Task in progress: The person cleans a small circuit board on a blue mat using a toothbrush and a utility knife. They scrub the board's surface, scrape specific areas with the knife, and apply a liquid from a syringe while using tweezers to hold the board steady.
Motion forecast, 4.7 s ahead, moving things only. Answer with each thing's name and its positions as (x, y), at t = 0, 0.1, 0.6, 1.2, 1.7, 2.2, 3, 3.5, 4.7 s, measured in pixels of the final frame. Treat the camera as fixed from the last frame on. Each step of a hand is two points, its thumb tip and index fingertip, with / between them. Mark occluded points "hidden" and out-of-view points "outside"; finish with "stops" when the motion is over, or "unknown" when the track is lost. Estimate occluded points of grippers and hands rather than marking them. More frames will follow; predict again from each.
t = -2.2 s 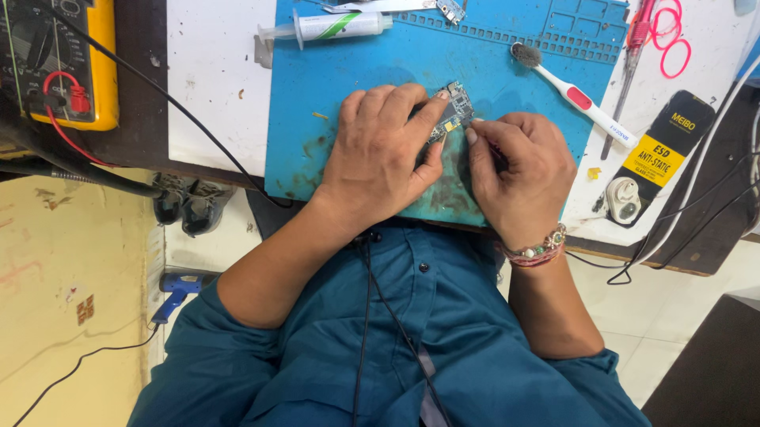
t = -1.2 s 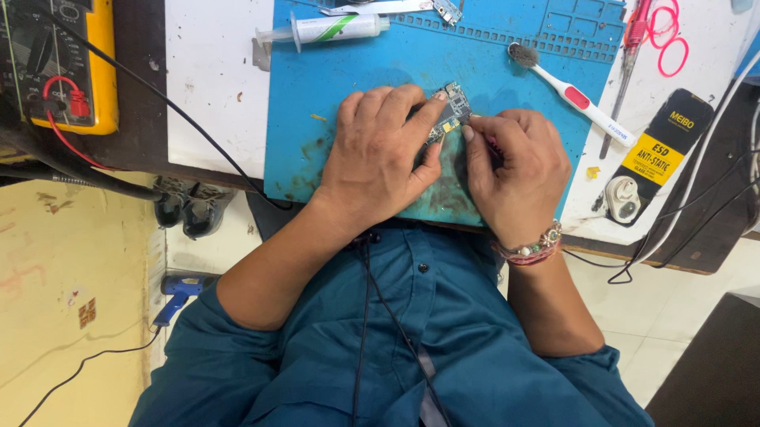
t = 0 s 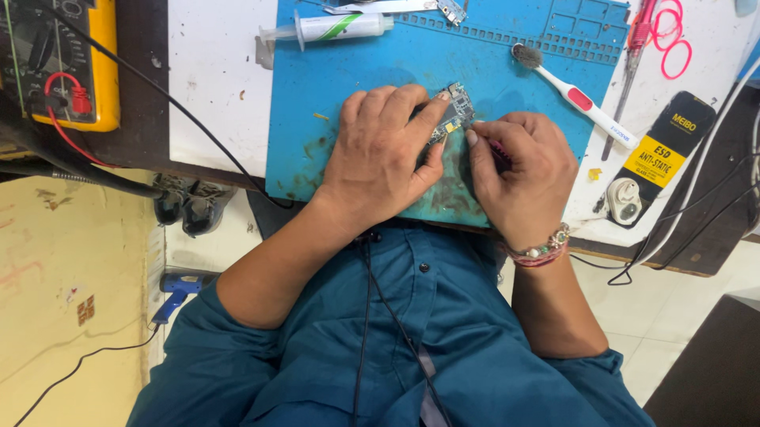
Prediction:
white and red toothbrush: (575, 96) (575, 96) (575, 96) (575, 96) (567, 103) (517, 171) (515, 169) (526, 180) (524, 165)
pink utility knife: (503, 154) (503, 154) (502, 155) (582, 120) (660, 86) stops
right hand: (475, 135)/(482, 130) (473, 137)/(477, 131) (471, 137)/(478, 132) (475, 149)/(481, 147) (553, 90)/(553, 78) (483, 155)/(470, 126) (480, 150)/(470, 125) (481, 158)/(468, 133) (482, 135)/(480, 123)

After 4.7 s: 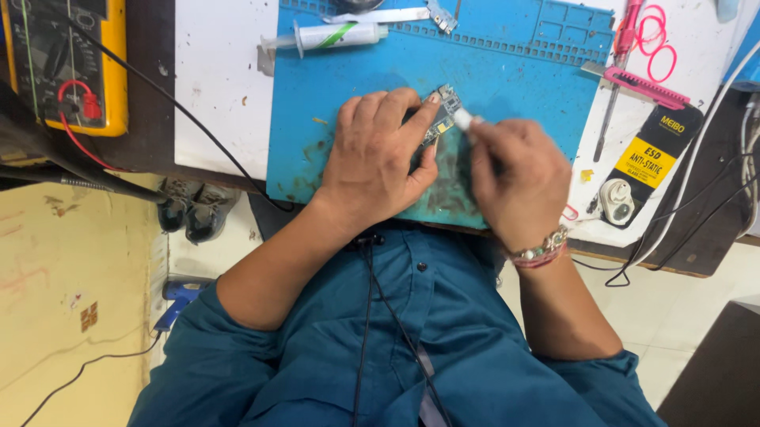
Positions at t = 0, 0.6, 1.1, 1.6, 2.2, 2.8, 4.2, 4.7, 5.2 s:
white and red toothbrush: (518, 166) (503, 171) (541, 144) (549, 119) stops
pink utility knife: (639, 87) (639, 87) (639, 87) (643, 80) (473, 173) hidden hidden hidden hidden
left hand: (429, 152)/(435, 101) (430, 154)/(435, 99) (429, 155)/(434, 100) (437, 152)/(431, 96) (442, 181)/(444, 154) (442, 154)/(441, 124) (439, 149)/(442, 117) stops
right hand: (477, 138)/(475, 127) (466, 144)/(464, 135) (507, 107)/(510, 99) (639, 104)/(643, 76) (479, 178)/(468, 159) (495, 125)/(490, 118) (467, 116)/(469, 116) stops

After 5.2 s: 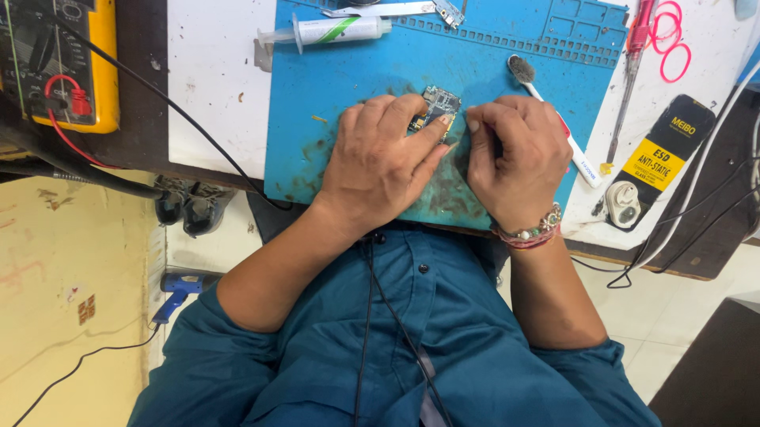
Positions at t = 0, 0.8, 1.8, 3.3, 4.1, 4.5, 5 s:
small circuit board: (435, 113) (433, 115) (435, 117) (439, 129) (433, 133) stops
left hand: (443, 151)/(447, 117) (443, 153)/(446, 120) (443, 153)/(446, 120) (452, 173)/(433, 86) (443, 168)/(432, 126) stops
right hand: (475, 116)/(477, 121) (472, 121)/(473, 120) (466, 123)/(470, 124) (474, 121)/(475, 114) (452, 126)/(451, 120) stops

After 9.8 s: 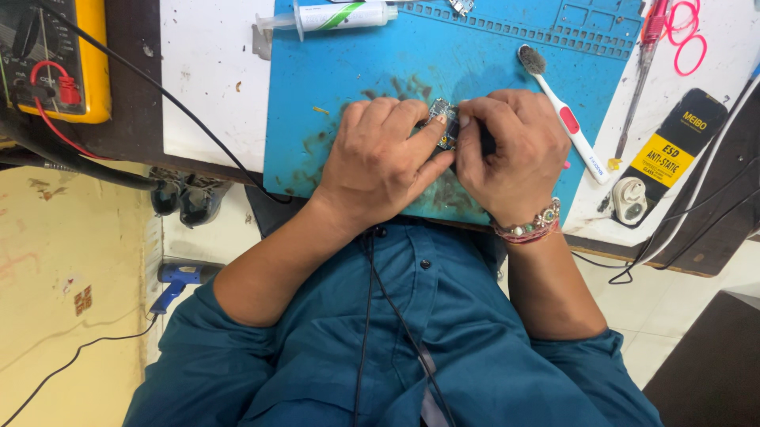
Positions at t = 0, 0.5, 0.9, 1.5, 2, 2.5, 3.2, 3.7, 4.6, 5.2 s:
small circuit board: (442, 125) (442, 124) (442, 123) (442, 124) (441, 124) (442, 123) (455, 125) stops
pink utility knife: (508, 136) (508, 135) (508, 136) (508, 136) (507, 136) (508, 136) (562, 95) (605, 62) stops
left hand: (448, 159)/(442, 118) (448, 159)/(442, 117) (448, 158)/(444, 117) (448, 159)/(443, 118) (447, 159)/(442, 119) (448, 160)/(442, 119) (455, 159)/(441, 121) (453, 160)/(444, 111) (441, 137)/(427, 82) (359, 47)/outside
right hand: (470, 114)/(468, 109) (471, 111)/(470, 113) (473, 111)/(470, 108) (472, 110)/(471, 108) (470, 117)/(469, 112) (471, 108)/(471, 110) (569, 61)/(563, 50) (623, 111)/(630, 105) (527, 113)/(537, 106) (522, 111)/(533, 107)

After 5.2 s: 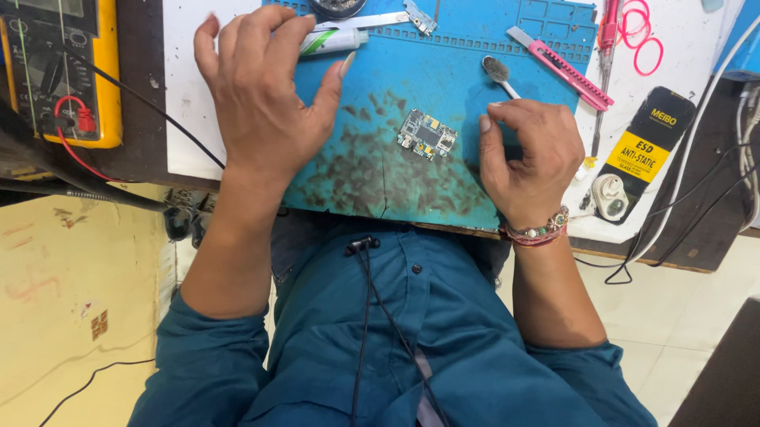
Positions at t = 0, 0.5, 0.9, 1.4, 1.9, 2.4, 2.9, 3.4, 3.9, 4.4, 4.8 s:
syringe with green and white label: (318, 43) (318, 43) (318, 43) (318, 43) (315, 34) (363, 85) (369, 95) stops
straight metal tweezers: hidden hidden hidden (484, 163) (551, 138) (515, 147) (503, 144) (500, 145) (498, 144) stops
right hand: (490, 117)/(496, 112) (490, 115)/(495, 110) (492, 115)/(497, 112) (464, 160)/(459, 149) (516, 113)/(524, 119) (488, 137)/(499, 119) (471, 131)/(482, 116) stops

